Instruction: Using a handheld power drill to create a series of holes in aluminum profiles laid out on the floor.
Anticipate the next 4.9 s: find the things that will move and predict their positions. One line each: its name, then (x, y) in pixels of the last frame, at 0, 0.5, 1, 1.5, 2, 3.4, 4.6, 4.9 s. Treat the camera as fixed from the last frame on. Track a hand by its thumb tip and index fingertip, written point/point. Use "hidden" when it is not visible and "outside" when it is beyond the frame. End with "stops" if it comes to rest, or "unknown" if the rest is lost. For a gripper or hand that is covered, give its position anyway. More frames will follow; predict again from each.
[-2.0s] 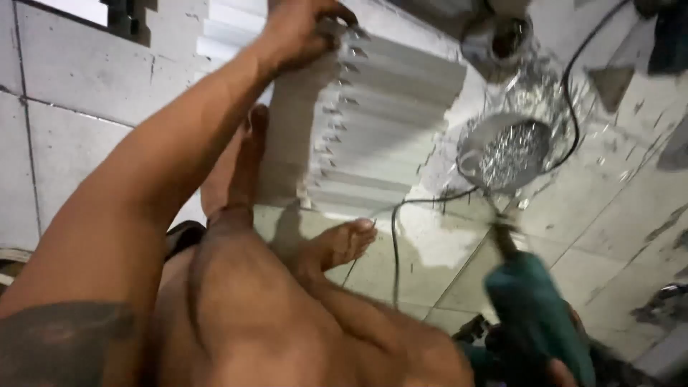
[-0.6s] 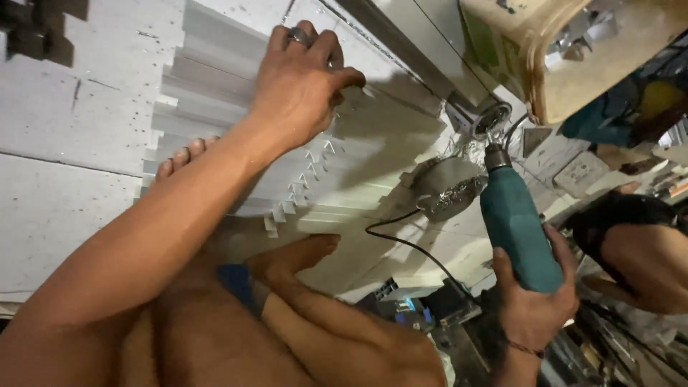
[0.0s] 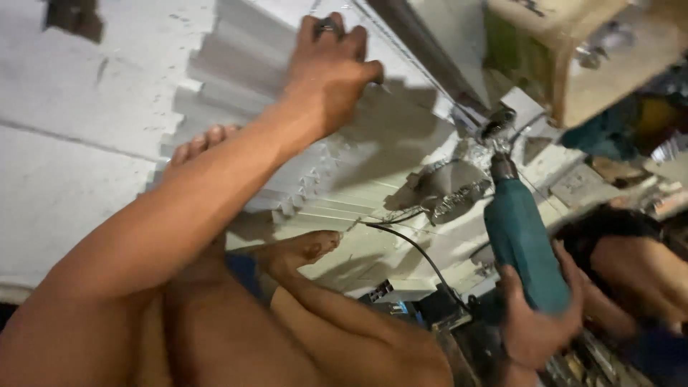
teal corded power drill: (523, 242) (439, 215) (428, 201) (434, 187) (430, 175) (438, 232) (419, 211) (450, 200)
left hand: (362, 86)/(370, 78) (357, 82)/(376, 70) (349, 77)/(374, 65) (346, 77)/(374, 66) (348, 68)/(374, 59) (347, 63)/(374, 50) (357, 85)/(365, 79) (355, 87)/(369, 77)
right hand: (504, 273)/(555, 249) (432, 265)/(475, 214) (418, 258)/(459, 196) (438, 242)/(464, 158) (463, 240)/(437, 158) (466, 302)/(464, 211) (420, 290)/(441, 198) (450, 265)/(475, 183)

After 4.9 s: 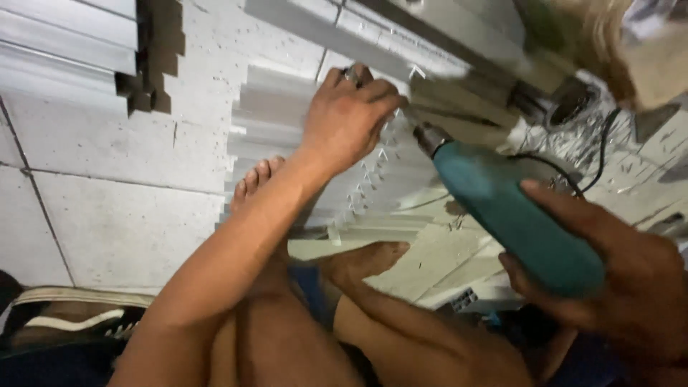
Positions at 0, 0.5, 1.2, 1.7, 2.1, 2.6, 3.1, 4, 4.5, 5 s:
teal corded power drill: (507, 210) (498, 216) (499, 216) (499, 215) (495, 202) (457, 207) (473, 183) (526, 240) (538, 246) (489, 223)
short aluminum profile with bracket: (385, 112) (385, 112) (385, 112) (385, 112) (385, 112) (385, 112) (385, 112) (385, 81) (400, 69) (403, 50)
left hand: (386, 112)/(399, 99) (389, 111)/(399, 100) (388, 112)/(399, 101) (389, 113)/(400, 104) (389, 111)/(397, 100) (382, 101)/(401, 89) (384, 91)/(402, 78) (378, 74)/(389, 60) (380, 95)/(385, 86) (375, 116)/(389, 105)
right hand: (521, 280)/(533, 188) (512, 288)/(529, 190) (517, 287)/(523, 187) (510, 283)/(525, 187) (506, 261)/(504, 166) (509, 260)/(471, 182) (503, 266)/(489, 146) (585, 290)/(561, 248) (553, 285)/(554, 247) (494, 280)/(513, 207)

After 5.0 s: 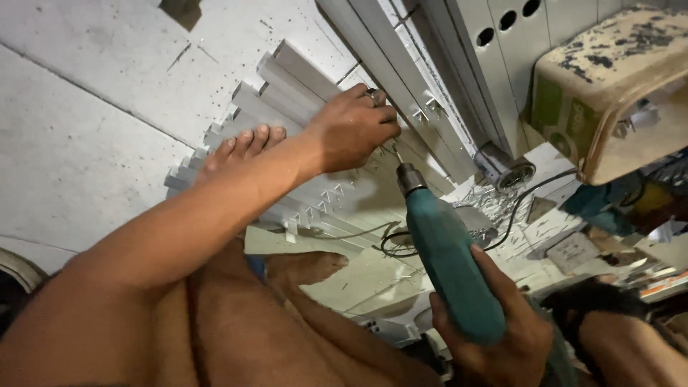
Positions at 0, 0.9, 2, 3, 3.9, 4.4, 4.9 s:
teal corded power drill: (451, 260) (463, 248) (503, 314) (257, 201) (345, 272) (331, 253) (335, 254)
black phone in flip case: hidden hidden (464, 283) (464, 283) (455, 291) outside outside
left hand: (377, 133)/(392, 129) (378, 131)/(389, 130) (380, 212)/(400, 200) (283, 154)/(252, 129) (322, 241)/(341, 231) (294, 186)/(299, 174) (265, 87)/(276, 59)
right hand: (439, 310)/(476, 253) (456, 300)/(488, 231) (494, 285)/(528, 314) (436, 300)/(418, 274) (449, 288)/(441, 280) outside outside

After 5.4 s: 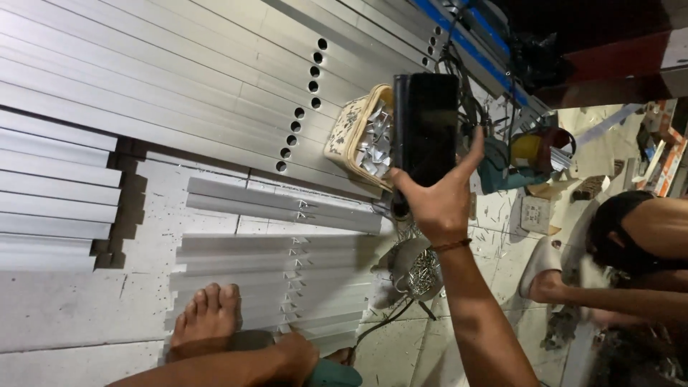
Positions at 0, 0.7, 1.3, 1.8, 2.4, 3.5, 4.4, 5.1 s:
teal corded power drill: (333, 375) (339, 377) (337, 380) (335, 377) (339, 384) outside outside (362, 343)
black phone in flip case: (428, 129) (401, 126) (395, 121) (400, 125) (390, 118) (380, 190) stops
left hand: (250, 330)/(247, 318) (304, 374)/(302, 364) (303, 377)/(303, 363) (303, 379)/(304, 366) (304, 383)/(305, 371) (313, 386)/(310, 382) (363, 386)/(389, 363) (280, 291)/(282, 267)
right hand: (398, 174)/(482, 130) (361, 181)/(446, 113) (361, 187)/(410, 84) (374, 194)/(422, 88) (384, 151)/(426, 57) (420, 255)/(444, 241) outside/(409, 363) outside/(368, 327)

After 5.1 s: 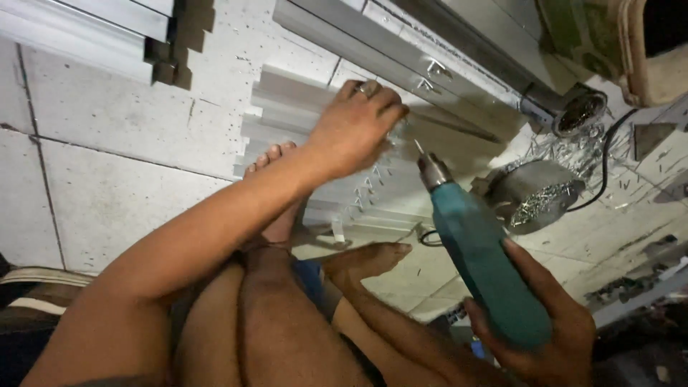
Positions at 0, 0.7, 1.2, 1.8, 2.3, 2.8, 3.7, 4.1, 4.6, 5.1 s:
teal corded power drill: (486, 258) (466, 230) (436, 226) (479, 238) (503, 295) (579, 327) (614, 342) (520, 307) (501, 242) (496, 220)
left hand: (384, 141)/(401, 109) (384, 130)/(403, 103) (385, 127)/(406, 104) (387, 132)/(408, 108) (444, 237)/(484, 215) (405, 247)/(437, 229) (363, 217)/(383, 205) (400, 225)/(462, 189) (411, 135)/(426, 92) (409, 128)/(420, 91)
right hand: (475, 316)/(510, 246) (456, 282)/(488, 215) (459, 263)/(436, 216) (488, 310)/(502, 220) (490, 341)/(526, 291) (577, 361)/(573, 328) (615, 359)/(613, 326) (522, 361)/(546, 303) (489, 295)/(534, 232) (489, 269)/(527, 207)

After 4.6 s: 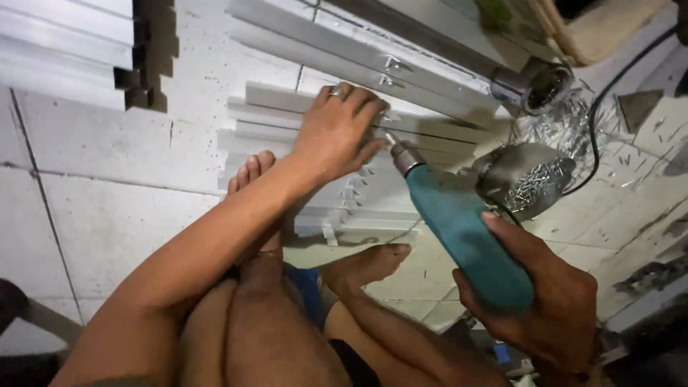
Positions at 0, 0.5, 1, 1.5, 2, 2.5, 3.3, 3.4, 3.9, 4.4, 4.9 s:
teal corded power drill: (466, 231) (460, 211) (448, 210) (441, 210) (440, 214) (440, 203) (498, 293) (503, 289) (492, 256) (460, 215) (451, 198)
left hand: (379, 143)/(384, 102) (377, 137)/(379, 102) (373, 138)/(376, 104) (375, 141)/(381, 102) (377, 141)/(380, 103) (378, 142)/(380, 113) (380, 107)/(380, 97) (382, 107)/(379, 97) (380, 147)/(385, 102) stops
right hand: (463, 284)/(492, 217) (461, 259)/(483, 195) (455, 261)/(468, 187) (478, 295)/(452, 190) (484, 247)/(445, 204) (484, 283)/(454, 179) (482, 337)/(534, 286) (486, 338)/(537, 281) (479, 305)/(528, 251) (457, 264)/(487, 202) (454, 243)/(477, 179)

